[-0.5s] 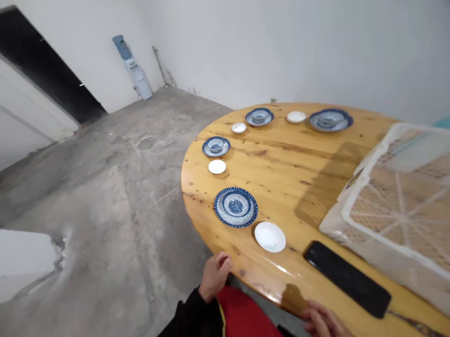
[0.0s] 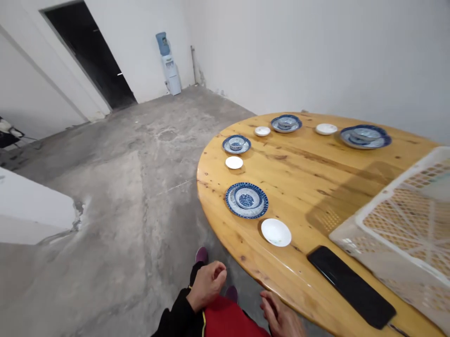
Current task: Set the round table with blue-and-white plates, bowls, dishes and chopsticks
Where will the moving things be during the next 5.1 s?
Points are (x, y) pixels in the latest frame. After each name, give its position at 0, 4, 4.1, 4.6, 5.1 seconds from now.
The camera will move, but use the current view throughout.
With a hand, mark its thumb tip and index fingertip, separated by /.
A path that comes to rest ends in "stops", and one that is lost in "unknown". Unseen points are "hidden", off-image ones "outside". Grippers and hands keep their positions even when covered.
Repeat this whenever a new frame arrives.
right hand: (261, 296)/(255, 295) (247, 101)/(245, 104) (249, 99)/(248, 102) (271, 100)/(268, 103) (284, 100)/(282, 104)

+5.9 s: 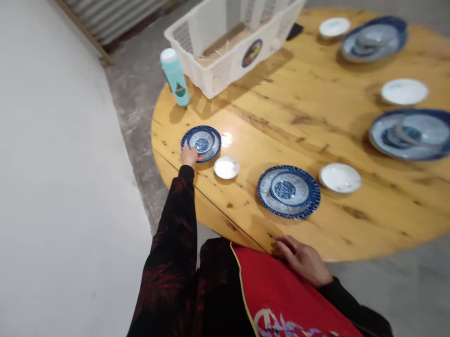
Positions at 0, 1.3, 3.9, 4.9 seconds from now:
small blue-and-white dish: (202, 143) (284, 190) outside (412, 126)
left hand: (194, 150)/(198, 151) (275, 184)/(267, 178) unknown
right hand: (280, 244)/(276, 245) (306, 187)/(311, 182) outside (444, 114)/(432, 111)

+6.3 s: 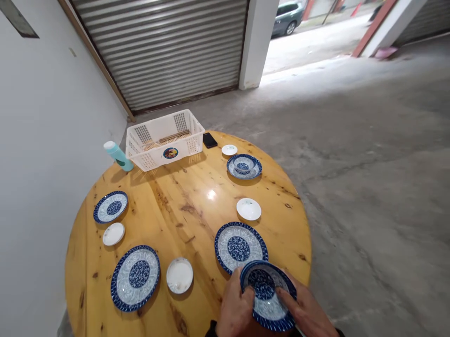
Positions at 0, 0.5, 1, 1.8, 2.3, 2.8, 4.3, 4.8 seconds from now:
small blue-and-white dish: (267, 293) (382, 293) (419, 273) (306, 167) (265, 158) (254, 160) hidden (273, 162)
left hand: (253, 288)/(253, 269) (366, 297)/(361, 283) (408, 275)/(405, 270) (297, 168)/(295, 171) (261, 163)/(256, 166) (252, 165)/(245, 169) unknown

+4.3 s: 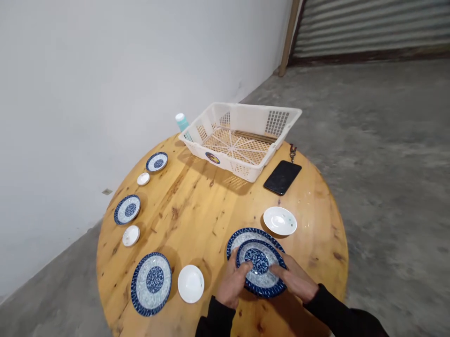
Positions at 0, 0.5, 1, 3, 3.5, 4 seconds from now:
small blue-and-white dish: hidden (276, 302) outside (366, 107) (235, 120) (209, 142)

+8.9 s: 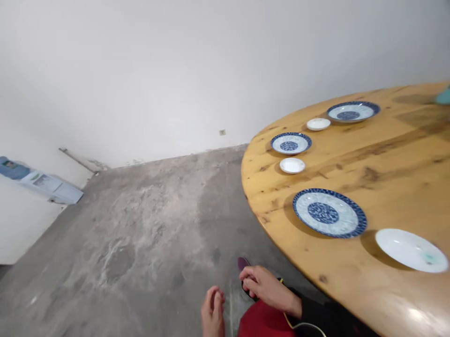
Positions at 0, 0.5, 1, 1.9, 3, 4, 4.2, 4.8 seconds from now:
large blue-and-white plate: (352, 112) (352, 112) (352, 112) (352, 112) (360, 113) (287, 145) (288, 149) (287, 152)
left hand: (219, 289)/(221, 290) (203, 223)/(206, 231) (196, 170)/(198, 177) (244, 129)/(243, 136) (339, 101)/(334, 104) (288, 122)/(282, 122) (289, 125)/(282, 125) (291, 126)/(284, 127)
right hand: (244, 284)/(239, 285) (219, 218)/(215, 221) (212, 173)/(210, 174) (246, 140)/(244, 145) unknown

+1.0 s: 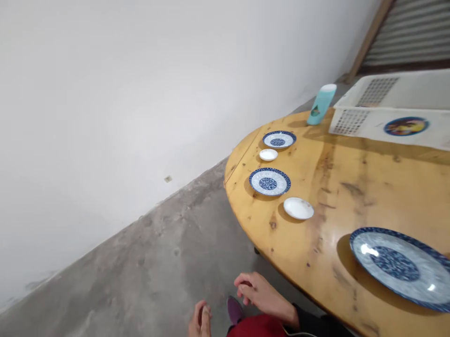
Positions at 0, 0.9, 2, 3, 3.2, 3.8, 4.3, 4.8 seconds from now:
large blue-and-white plate: (279, 139) (279, 139) (284, 141) (270, 184) (272, 188) (271, 189) (270, 185) (260, 183)
left hand: (203, 294)/(204, 296) (224, 187)/(225, 194) (269, 137)/(268, 139) (257, 164)/(251, 166) (258, 166)/(252, 169) (259, 166)/(252, 169) (264, 166)/(261, 167) (260, 161)/(262, 166)
right hand: (241, 290)/(235, 290) (239, 201)/(235, 205) unknown

